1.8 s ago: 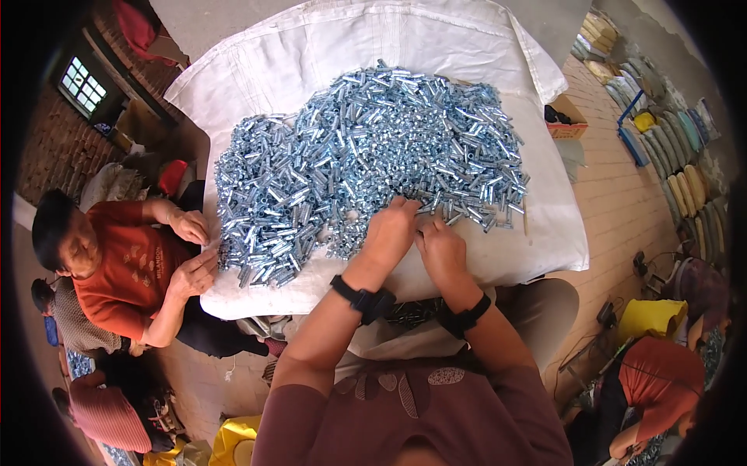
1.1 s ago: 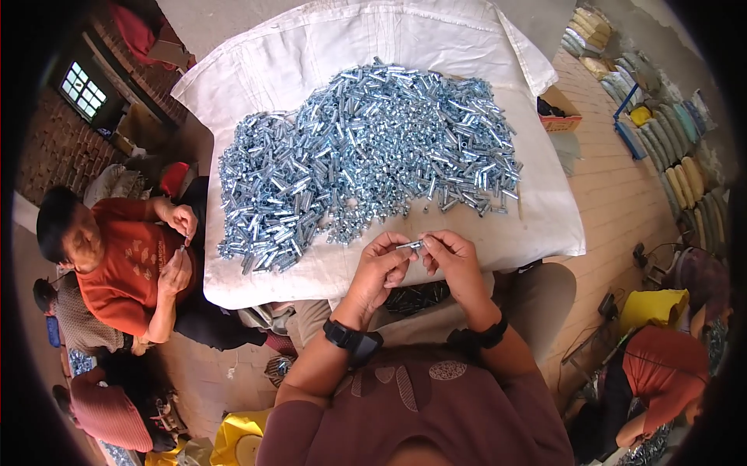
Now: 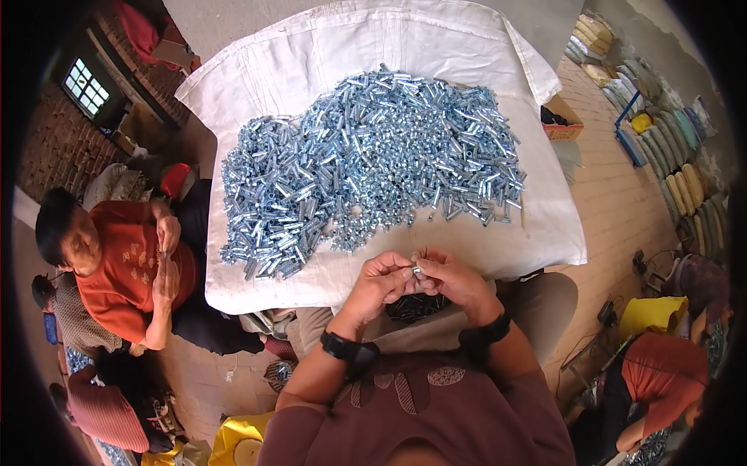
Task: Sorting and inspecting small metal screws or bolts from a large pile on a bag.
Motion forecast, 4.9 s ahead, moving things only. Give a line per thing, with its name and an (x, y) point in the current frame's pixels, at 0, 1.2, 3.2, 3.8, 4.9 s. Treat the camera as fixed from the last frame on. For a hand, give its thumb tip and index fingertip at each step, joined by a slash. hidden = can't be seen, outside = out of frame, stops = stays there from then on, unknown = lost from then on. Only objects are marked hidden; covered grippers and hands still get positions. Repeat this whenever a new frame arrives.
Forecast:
silver metal sleeve: hidden hidden (439, 203) (431, 255) (422, 272)
left hand: (403, 268)/(408, 265) (410, 254)/(412, 247) (412, 230)/(407, 226) (413, 259)/(410, 258) (411, 276)/(412, 271)
right hand: (422, 257)/(416, 265) (432, 243)/(429, 237) (436, 206)/(444, 200) (440, 249)/(435, 243) (435, 263)/(436, 270)

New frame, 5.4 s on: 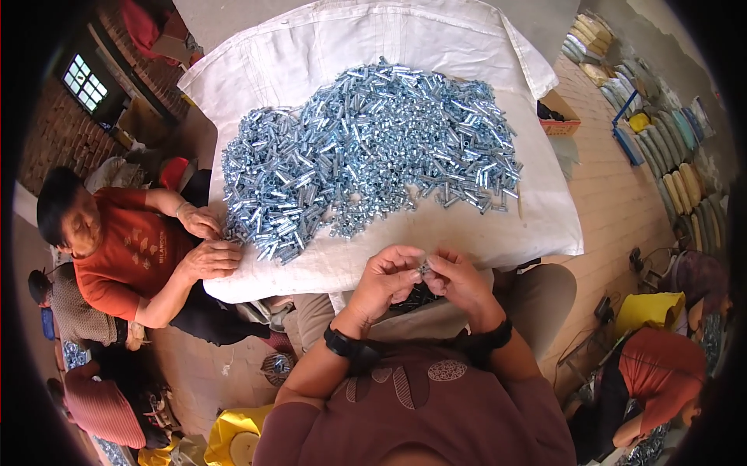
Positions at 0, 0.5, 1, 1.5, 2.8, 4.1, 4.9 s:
silver metal sleeve: (424, 269) (400, 293) hidden hidden hidden hidden hidden
silver metal sleeve: hidden hidden hidden hidden hidden (434, 233) (425, 257)
left hand: (415, 271)/(415, 262) (401, 280)/(406, 273) (411, 215)/(411, 207) (404, 243)/(405, 236) (409, 268)/(414, 264) (410, 228)/(407, 231) (411, 263)/(413, 257)
right hand: (434, 254)/(434, 264) (426, 238)/(426, 239) (430, 199)/(425, 195) (431, 234)/(425, 232) (448, 223)/(447, 220) (444, 227)/(436, 231) (438, 245)/(431, 253)

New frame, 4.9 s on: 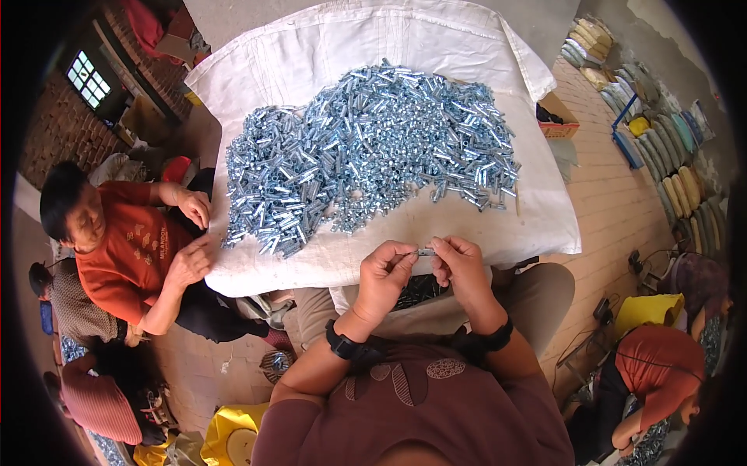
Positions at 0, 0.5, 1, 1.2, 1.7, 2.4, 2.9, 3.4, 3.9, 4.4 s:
silver metal sleeve: hidden hidden hidden (444, 195) (428, 242) (424, 255) (425, 262) hidden hidden hidden
silver metal sleeve: hidden hidden hidden hidden hidden hidden hidden (433, 200) (429, 205) (422, 249)
left hand: (412, 257)/(413, 252) (415, 271)/(414, 262) (416, 204)/(415, 198) (413, 198)/(411, 196) (412, 241)/(409, 237) (412, 254)/(412, 251) (418, 259)/(417, 255) (417, 221)/(416, 213) (411, 218)/(411, 223) (406, 248)/(409, 244)
right hand: (438, 240)/(431, 248) (428, 250)/(430, 264) (440, 197)/(450, 194) (438, 197)/(447, 193) (437, 242)/(428, 236) (437, 251)/(432, 254) (439, 250)/(432, 258) (442, 203)/(438, 195) (436, 213)/(439, 206) (435, 247)/(427, 244)

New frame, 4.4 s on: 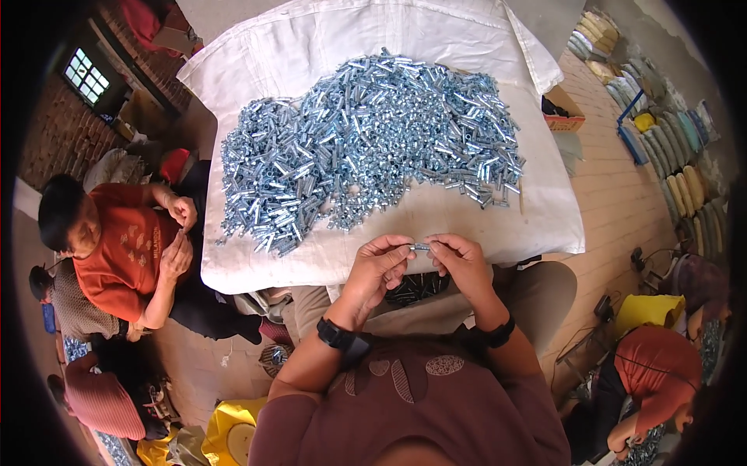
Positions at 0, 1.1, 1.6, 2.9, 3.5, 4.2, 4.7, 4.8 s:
silver metal sleeve: hidden hidden hidden (430, 240) (423, 248) (417, 252) hidden hidden
left hand: (404, 247)/(408, 242) (412, 266)/(414, 258) (407, 199)/(404, 194) (407, 250)/(408, 245) (413, 256)/(413, 250) (407, 249)/(406, 241) (424, 205)/(418, 198) (418, 207)/(415, 204)
right hand: (435, 246)/(427, 241) (430, 248)/(422, 258) (423, 182)/(424, 172) (438, 233)/(439, 245) (434, 239)/(440, 252) (423, 237)/(425, 250) (455, 193)/(454, 188) (450, 200)/(449, 195)

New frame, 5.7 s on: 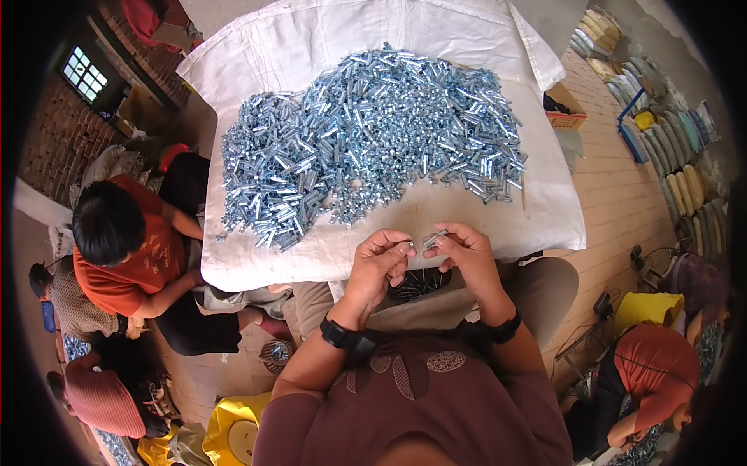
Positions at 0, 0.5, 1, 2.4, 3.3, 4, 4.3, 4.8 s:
silver metal sleeve: hidden hidden hidden (450, 206) (430, 250) hidden hidden hidden
left hand: (404, 244)/(407, 240) (411, 247)/(415, 243) (413, 247)/(415, 244) (424, 199)/(424, 196) (415, 250)/(417, 247) (417, 248)/(417, 243) (426, 183)/(425, 179) (422, 207)/(420, 210)
right hand: (437, 241)/(432, 230) (440, 237)/(435, 241) (438, 237)/(437, 246) (459, 208)/(454, 202) (444, 243)/(436, 247) (448, 203)/(447, 195) (453, 185)/(449, 180) (452, 211)/(447, 206)

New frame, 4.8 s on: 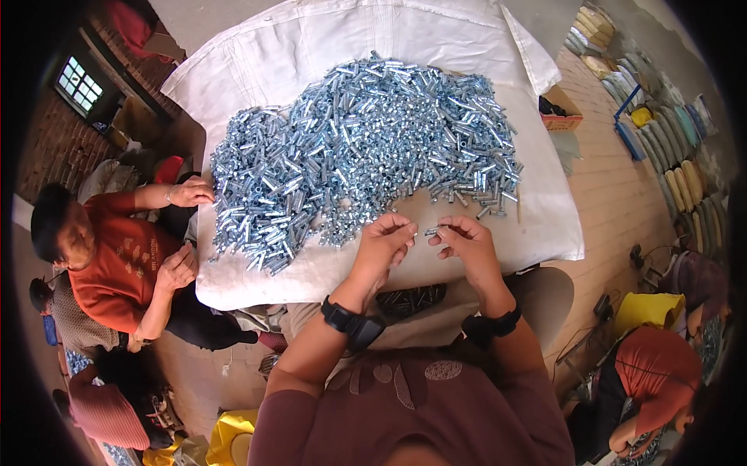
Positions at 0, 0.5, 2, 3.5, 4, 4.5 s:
silver metal sleeve: (432, 231) (414, 257) hidden hidden hidden hidden
silver metal sleeve: hidden hidden (433, 203) (415, 265) (413, 270) hidden
left hand: (413, 226)/(411, 229) (398, 261)/(400, 255) (420, 215)/(420, 209) (399, 266)/(401, 260) (399, 271)/(403, 265) (389, 216)/(385, 213)
right hand: (444, 229)/(438, 223) (429, 248)/(426, 257) (457, 216)/(452, 206) (431, 255)/(422, 260) (423, 256)/(417, 265) (433, 201)/(436, 197)

